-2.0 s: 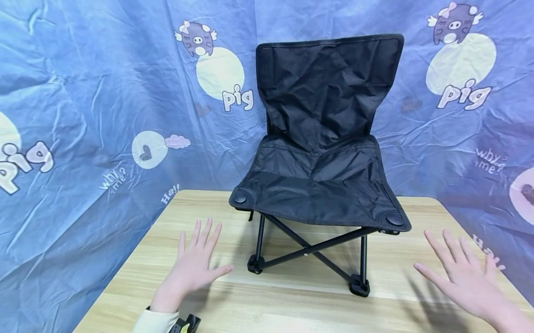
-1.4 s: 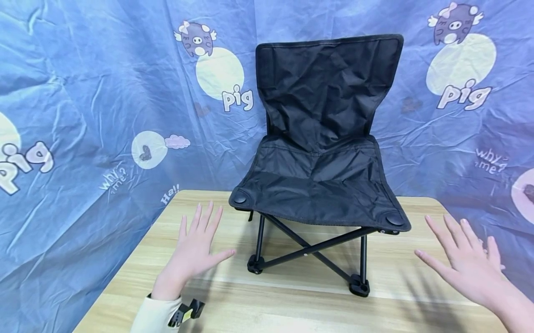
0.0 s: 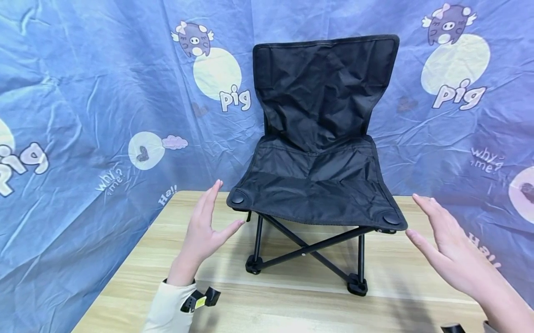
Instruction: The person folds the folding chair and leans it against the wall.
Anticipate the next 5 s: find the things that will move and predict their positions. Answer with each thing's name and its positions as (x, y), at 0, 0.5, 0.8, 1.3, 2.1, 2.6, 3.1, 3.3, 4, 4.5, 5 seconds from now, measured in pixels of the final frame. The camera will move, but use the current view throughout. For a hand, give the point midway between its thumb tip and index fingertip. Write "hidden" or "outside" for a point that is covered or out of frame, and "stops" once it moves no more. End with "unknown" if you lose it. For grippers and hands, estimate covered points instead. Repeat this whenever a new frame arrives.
left hand: (234, 202) (237, 202) (238, 200) (237, 199) (238, 200) (237, 200) (238, 198) (238, 198) (239, 193) (238, 190) (238, 188)
right hand: (422, 214) (421, 217) (419, 217) (402, 216) (400, 217) (402, 219) (406, 217) (406, 216) (403, 211) (402, 208) (400, 206)

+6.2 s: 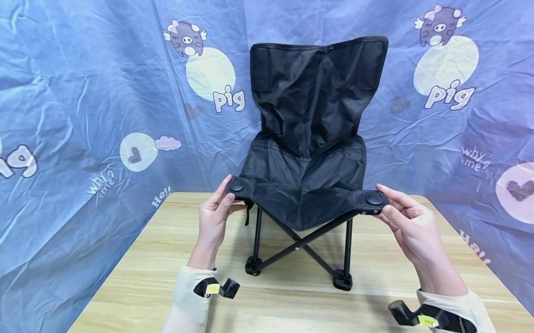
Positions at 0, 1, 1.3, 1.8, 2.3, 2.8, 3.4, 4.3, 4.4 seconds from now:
left hand: (236, 184) (240, 179) (242, 178) (245, 175) (249, 175) (252, 173) (255, 171) (259, 170) (259, 169)
right hand: (388, 196) (384, 189) (385, 188) (384, 186) (384, 184) (382, 182) (380, 180) (377, 176) (376, 176)

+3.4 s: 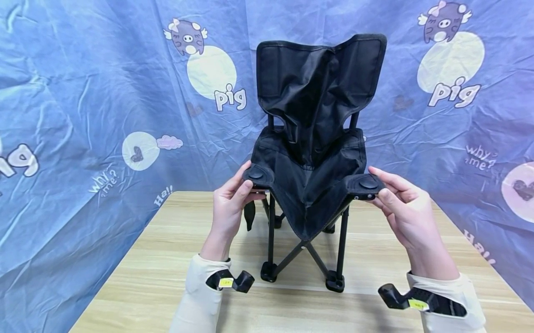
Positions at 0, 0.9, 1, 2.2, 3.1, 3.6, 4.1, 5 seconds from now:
left hand: (255, 171) (259, 169) (259, 169) (269, 166) (282, 165) (289, 166) stops
right hand: (382, 179) (379, 176) (378, 176) (372, 171) (362, 170) (358, 168) stops

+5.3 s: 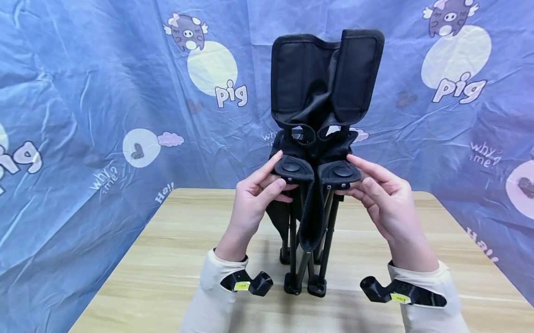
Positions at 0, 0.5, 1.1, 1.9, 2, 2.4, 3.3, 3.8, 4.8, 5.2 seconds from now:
left hand: (289, 166) (282, 175) (274, 192) (260, 213) (262, 215) (269, 229) (285, 263) (293, 282) (297, 287) (298, 283)
right hand: (362, 167) (371, 172) (375, 191) (357, 226) (356, 229) (349, 243) (336, 279) (330, 290) stops

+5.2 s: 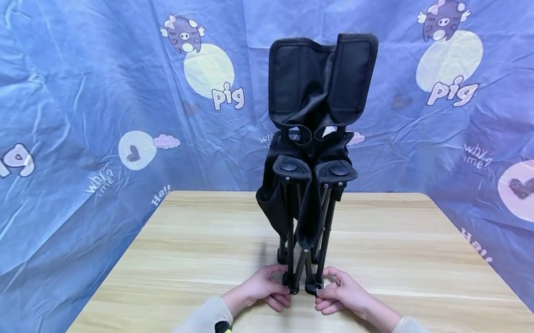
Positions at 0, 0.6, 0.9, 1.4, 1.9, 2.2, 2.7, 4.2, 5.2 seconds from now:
black folding chair: (312, 155) (311, 153) (311, 151) (310, 148) (309, 145) (309, 144) (308, 141) (307, 134) (305, 131)
left hand: (296, 285) (295, 277) (295, 273) (296, 267) (296, 261) (296, 258) (295, 252) (293, 237) (292, 229)
right hand: (324, 292) (322, 284) (322, 280) (320, 274) (320, 266) (320, 263) (319, 258) (317, 243) (316, 234)

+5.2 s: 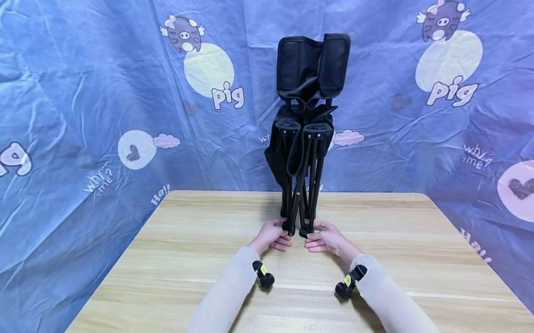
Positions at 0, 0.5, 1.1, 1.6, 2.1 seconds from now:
left hand: (292, 228) (291, 225) (291, 222) (291, 219) (290, 217)
right hand: (315, 233) (315, 230) (315, 226) (315, 223) (314, 221)

